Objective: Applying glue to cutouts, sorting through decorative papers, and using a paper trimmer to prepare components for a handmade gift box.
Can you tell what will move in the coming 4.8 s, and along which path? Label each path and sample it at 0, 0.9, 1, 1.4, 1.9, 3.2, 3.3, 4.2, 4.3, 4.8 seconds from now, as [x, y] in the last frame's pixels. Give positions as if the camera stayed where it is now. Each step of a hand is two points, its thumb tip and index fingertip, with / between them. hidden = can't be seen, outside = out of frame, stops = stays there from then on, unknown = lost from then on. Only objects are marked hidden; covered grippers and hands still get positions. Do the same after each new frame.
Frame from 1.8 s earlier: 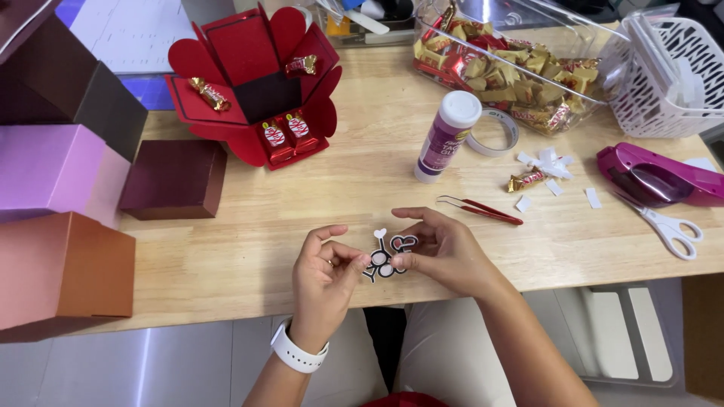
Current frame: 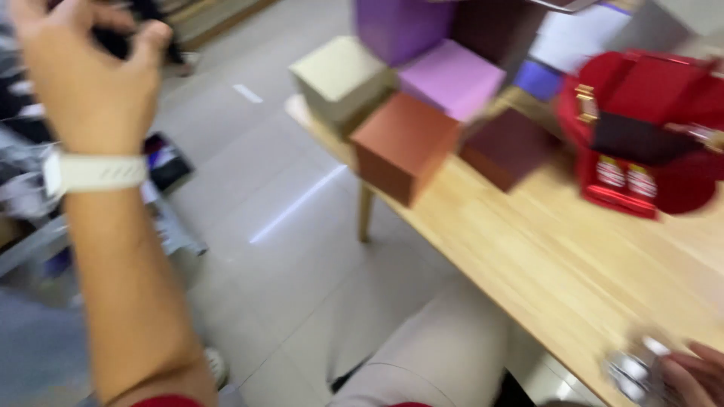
black and white LOVE YOU cutout: hidden [636, 347] [629, 346] [673, 350] [646, 353] [631, 352] stops
left hand: [152, 30]/[117, 26] [565, 366]/[582, 280] [559, 366]/[581, 286] [555, 354]/[566, 274] [603, 404]/[639, 325] [519, 187]/[514, 130] [518, 185]/[514, 129] outside outside outside

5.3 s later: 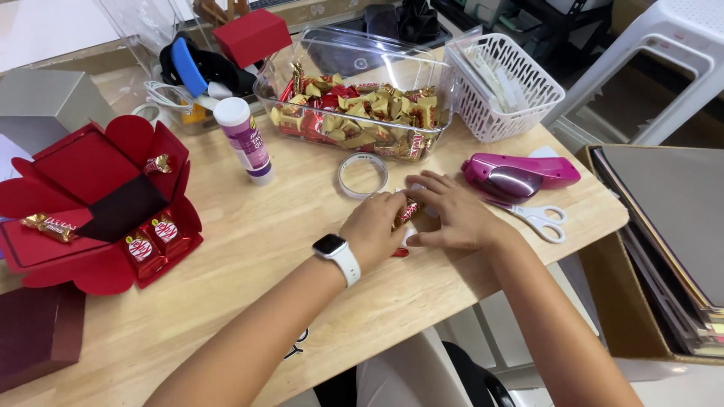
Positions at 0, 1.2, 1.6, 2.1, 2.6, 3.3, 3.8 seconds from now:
red tweezers: [399, 252] [399, 252] [399, 252] [409, 191] [402, 192] hidden hidden
gold mini Twix candy: [405, 213] [322, 164] [321, 165] [321, 165] [321, 165] hidden hidden
pile of white paper scraps: [428, 210] [454, 199] [454, 199] [454, 199] [454, 199] hidden hidden
clear plastic tub of candies: [356, 102] [357, 84] [359, 80] [359, 80] [359, 80] hidden hidden
left hand: [405, 230]/[401, 217] [327, 206]/[327, 196] [271, 256]/[269, 249] [260, 369]/[241, 334] [134, 401]/outside outside unknown
right hand: [409, 246]/[405, 197] [407, 116]/[402, 94] [379, 212]/[373, 183] [394, 240]/[389, 210] [295, 301]/[294, 297] outside unknown

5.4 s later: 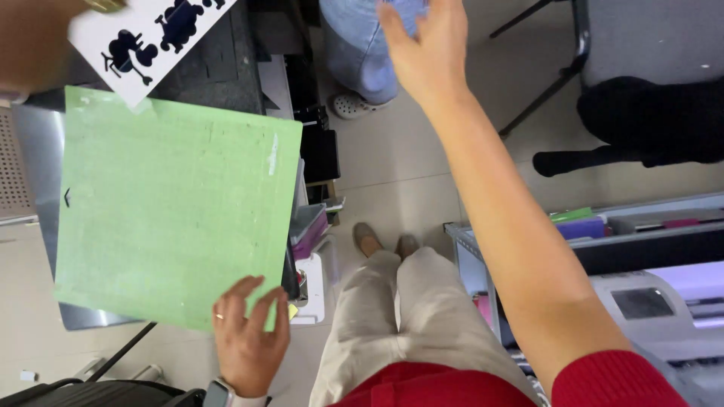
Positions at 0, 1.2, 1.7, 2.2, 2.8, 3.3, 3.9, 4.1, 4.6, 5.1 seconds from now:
white Cricut paper trimmer: hidden [328, 212] [345, 211] [377, 229] [361, 322] outside outside outside outside outside
right hand: [390, 23]/outside [340, 204]/[344, 207] [372, 205]/[372, 207] [407, 237]/[413, 236] [355, 352]/[354, 333] outside outside outside outside outside

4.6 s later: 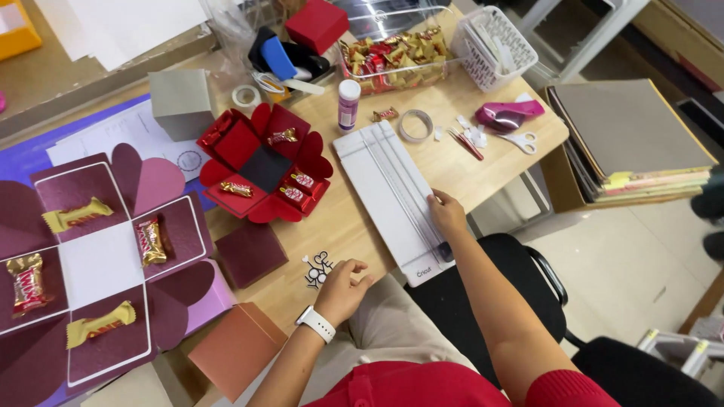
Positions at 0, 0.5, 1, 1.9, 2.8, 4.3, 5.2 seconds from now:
purple glue bottle with white cap: [348, 105] [348, 105] [341, 77] hidden hidden hidden hidden
thin roll of tape: [415, 125] [415, 125] [431, 96] [533, 74] hidden hidden hidden
white Cricut paper trimmer: [395, 201] [384, 180] [397, 168] hidden hidden hidden hidden
stack of decorative papers with gray top sheet: [628, 136] [628, 136] [628, 136] [628, 136] [638, 132] [627, 132] [643, 128]
left hand: [372, 278]/[365, 269] [360, 127]/[333, 99] [357, 72]/[343, 41] [609, 183]/[647, 174] [625, 181]/[660, 177] [628, 199]/[618, 201] [636, 193]/[632, 190]
right hand: [429, 196]/[430, 192] [421, 170]/[421, 167] [431, 124]/[424, 115] [639, 192]/[634, 195] [635, 198]/[622, 200] [614, 203]/[599, 199] [585, 200]/[594, 195]

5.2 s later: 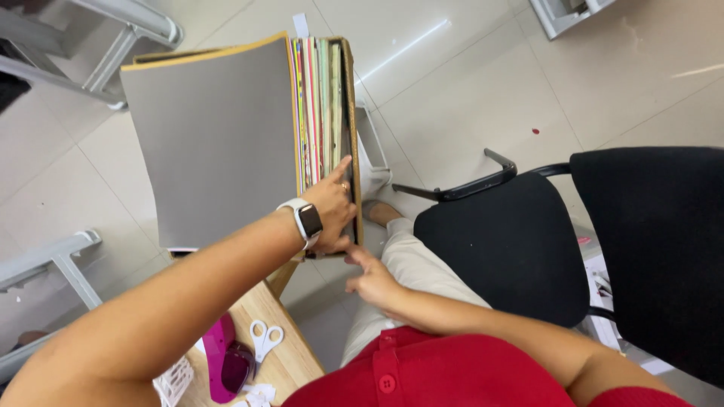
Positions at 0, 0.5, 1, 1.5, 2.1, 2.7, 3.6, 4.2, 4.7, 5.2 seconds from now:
stack of decorative papers with gray top sheet: [230, 141] [217, 130] [202, 136] [205, 135] [204, 135] [213, 148] [232, 151] [237, 152] [250, 144] [251, 140]
translucent plastic paper sleeve: hidden [335, 139] [334, 138] [334, 137] [338, 137] [340, 144] [353, 136] [365, 132] hidden hidden
left hand: [348, 243]/[340, 218] [335, 244]/[309, 224] [335, 245]/[315, 224] [336, 243]/[317, 223] [335, 243]/[317, 224] [337, 250]/[324, 231] [346, 238]/[353, 208] [353, 247]/[355, 217] [383, 237]/[368, 207] [386, 201]/[370, 185]
right hand: [350, 291]/[341, 243] [335, 277]/[352, 239] [335, 263]/[342, 239] [319, 238]/[317, 217] [312, 211]/[314, 198] [330, 174]/[333, 185] [349, 178]/[348, 180] [360, 174]/[375, 188] [354, 119]/[366, 140] [361, 126]/[371, 146]

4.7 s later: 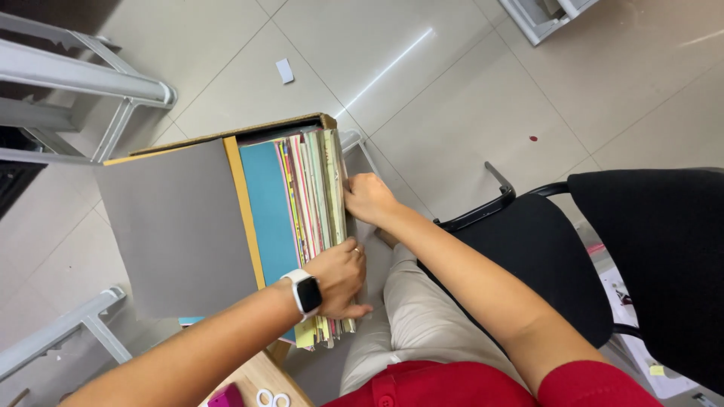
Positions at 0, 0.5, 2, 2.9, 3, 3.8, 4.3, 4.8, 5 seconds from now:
stack of decorative papers with gray top sheet: [232, 232] [232, 231] [242, 233] [271, 241] [269, 243] [216, 263] [217, 264] [194, 275] [203, 284]
translucent plastic paper sleeve: hidden hidden hidden hidden hidden hidden [226, 179] [224, 203] [153, 210]
left hand: [369, 312]/[353, 279] [364, 282]/[350, 260] [381, 278]/[377, 274] [192, 216]/[153, 198] [193, 218]/[151, 206] [207, 252]/[161, 173] [182, 275]/[203, 211] [153, 296]/[171, 257] [158, 299]/[182, 257]
right hand: [333, 187]/[348, 203] [338, 196]/[352, 211] [329, 155]/[342, 152] [288, 109]/[318, 156] [276, 106]/[311, 158] [221, 223]/[239, 171] [241, 136]/[266, 136] [271, 189]/[258, 192] [213, 245]/[203, 218]

